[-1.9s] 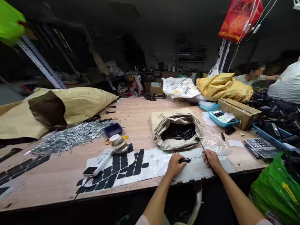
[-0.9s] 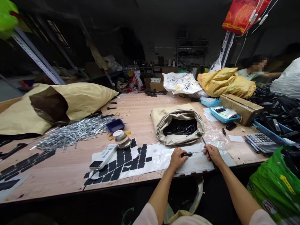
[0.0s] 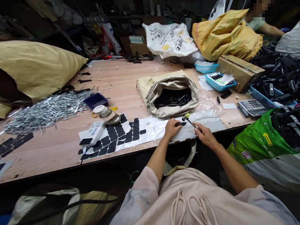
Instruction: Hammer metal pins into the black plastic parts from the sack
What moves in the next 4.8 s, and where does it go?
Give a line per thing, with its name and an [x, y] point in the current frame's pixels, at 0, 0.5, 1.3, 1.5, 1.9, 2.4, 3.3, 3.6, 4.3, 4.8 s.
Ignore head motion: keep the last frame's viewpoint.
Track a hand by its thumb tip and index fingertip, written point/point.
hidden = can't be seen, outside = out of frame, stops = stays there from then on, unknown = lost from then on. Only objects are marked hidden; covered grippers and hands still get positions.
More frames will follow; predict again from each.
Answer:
small hammer: [193, 125] [190, 125] [204, 116] [203, 116] [203, 115] [202, 115] [198, 124] [195, 125] [193, 120] [198, 117]
black plastic part: [180, 124] [181, 124] [183, 152] hidden hidden hidden hidden hidden hidden hidden
black plastic part: hidden hidden hidden hidden hidden [171, 103] [182, 123] [182, 123] [182, 123] [183, 128]
left hand: [181, 126]/[181, 123] [181, 126]/[181, 123] [183, 152]/[183, 147] [183, 167]/[185, 160] [174, 105]/[175, 103] [173, 104]/[173, 102] [183, 124]/[182, 123] [183, 124]/[182, 123] [182, 124]/[182, 123] [185, 130]/[184, 130]
right hand: [195, 129]/[192, 123] [192, 128]/[189, 125] [200, 112]/[200, 114] [199, 112]/[200, 115] [199, 112]/[200, 116] [199, 112]/[200, 115] [200, 125]/[199, 129] [197, 128]/[194, 128] [194, 122]/[193, 124] [197, 115]/[196, 118]

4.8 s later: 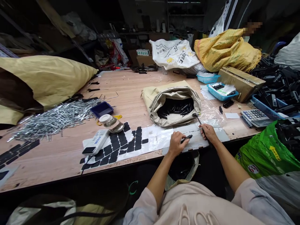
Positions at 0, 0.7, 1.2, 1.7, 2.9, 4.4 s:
black plastic part: hidden hidden [162, 112] [184, 130] [184, 129] hidden
left hand: [188, 140]/[187, 140] [168, 114]/[168, 118] [166, 114]/[164, 116] [185, 133]/[184, 130] [184, 131]/[184, 128] [163, 116]/[161, 114]

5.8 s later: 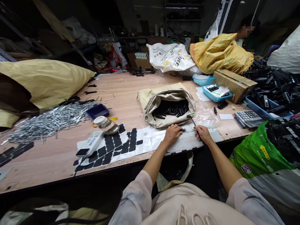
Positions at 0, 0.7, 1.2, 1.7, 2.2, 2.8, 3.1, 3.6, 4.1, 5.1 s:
small hammer: [195, 126] [192, 131] [188, 131] [195, 129] [195, 128] [194, 127] [194, 127] [193, 128] [192, 132] [196, 127]
black plastic part: hidden hidden hidden hidden hidden [163, 111] [180, 130] [178, 130] [179, 129] [181, 162]
left hand: [182, 132]/[183, 129] [178, 131]/[178, 129] [178, 131]/[178, 129] [179, 137]/[179, 135] [175, 132]/[173, 129] [165, 114]/[164, 110] [179, 132]/[179, 129] [178, 131]/[178, 129] [178, 131]/[178, 128] [183, 163]/[182, 159]
right hand: [194, 126]/[194, 129] [193, 133]/[192, 134] [189, 134]/[187, 133] [194, 126]/[193, 129] [193, 127]/[193, 129] [193, 126]/[193, 129] [193, 127]/[193, 129] [192, 129]/[193, 132] [193, 134]/[192, 133] [195, 126]/[194, 129]

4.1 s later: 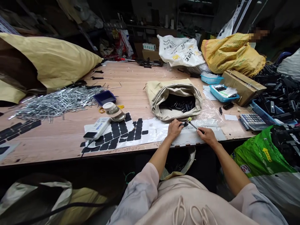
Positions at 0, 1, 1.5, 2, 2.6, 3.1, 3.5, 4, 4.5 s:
small hammer: [196, 128] [201, 124] [200, 124] [201, 124] [201, 124] [200, 124] [195, 129] [191, 129] [202, 124]
black plastic part: [183, 124] [184, 155] hidden hidden hidden hidden hidden hidden hidden
black plastic part: hidden hidden hidden hidden [180, 122] [180, 126] [181, 126] [179, 124] [181, 135]
left hand: [183, 126]/[183, 123] [186, 156]/[186, 152] [166, 108]/[165, 107] [164, 110]/[162, 109] [178, 123]/[179, 123] [182, 127]/[181, 125] [182, 127]/[181, 125] [182, 127]/[181, 125] [183, 137]/[182, 134]
right hand: [197, 130]/[196, 130] [200, 123]/[199, 125] [200, 123]/[199, 126] [200, 123]/[199, 125] [200, 123]/[199, 126] [200, 123]/[199, 126] [196, 131]/[194, 130] [192, 131]/[191, 129] [202, 122]/[199, 124]

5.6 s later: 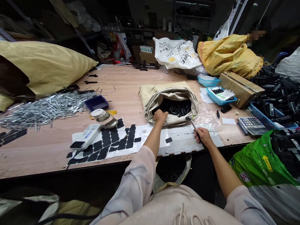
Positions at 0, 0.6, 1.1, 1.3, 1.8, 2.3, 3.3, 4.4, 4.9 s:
small hammer: [195, 129] [195, 129] [191, 133] [192, 133] [195, 131] [199, 129] [198, 128] [188, 133] [199, 128]
black plastic part: hidden [176, 132] [176, 130] [177, 130] [177, 130] [179, 154] hidden hidden hidden
left hand: [169, 111]/[166, 111] [177, 135]/[177, 132] [178, 132]/[178, 129] [178, 132]/[178, 129] [178, 132]/[178, 130] [183, 159]/[181, 151] [179, 131]/[179, 129] [179, 132]/[179, 129] [179, 138]/[179, 134]
right hand: [195, 128]/[194, 131] [194, 129]/[194, 131] [192, 136]/[190, 135] [192, 136]/[191, 136] [195, 131]/[193, 132] [199, 128]/[197, 130] [199, 128]/[197, 130] [189, 135]/[188, 136] [198, 126]/[198, 128]

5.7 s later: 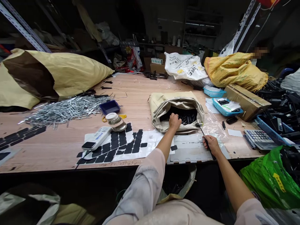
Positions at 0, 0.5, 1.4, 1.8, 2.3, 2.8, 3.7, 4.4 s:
small hammer: [205, 137] [205, 136] [197, 143] [193, 142] [205, 135] stops
black plastic part: hidden [180, 126] [184, 137] [183, 138] [184, 140] hidden hidden hidden
black plastic part: hidden hidden hidden hidden hidden hidden [173, 122] [186, 138]
left hand: [179, 119]/[179, 117] [179, 129]/[179, 125] [183, 140]/[184, 137] [184, 141]/[184, 138] [184, 143]/[184, 140] [187, 150]/[186, 144] [173, 124]/[174, 123] [186, 140]/[187, 138]
right hand: [204, 135]/[203, 138] [204, 136]/[203, 138] [198, 145]/[197, 144] [195, 145]/[194, 144] [204, 135]/[204, 136] stops

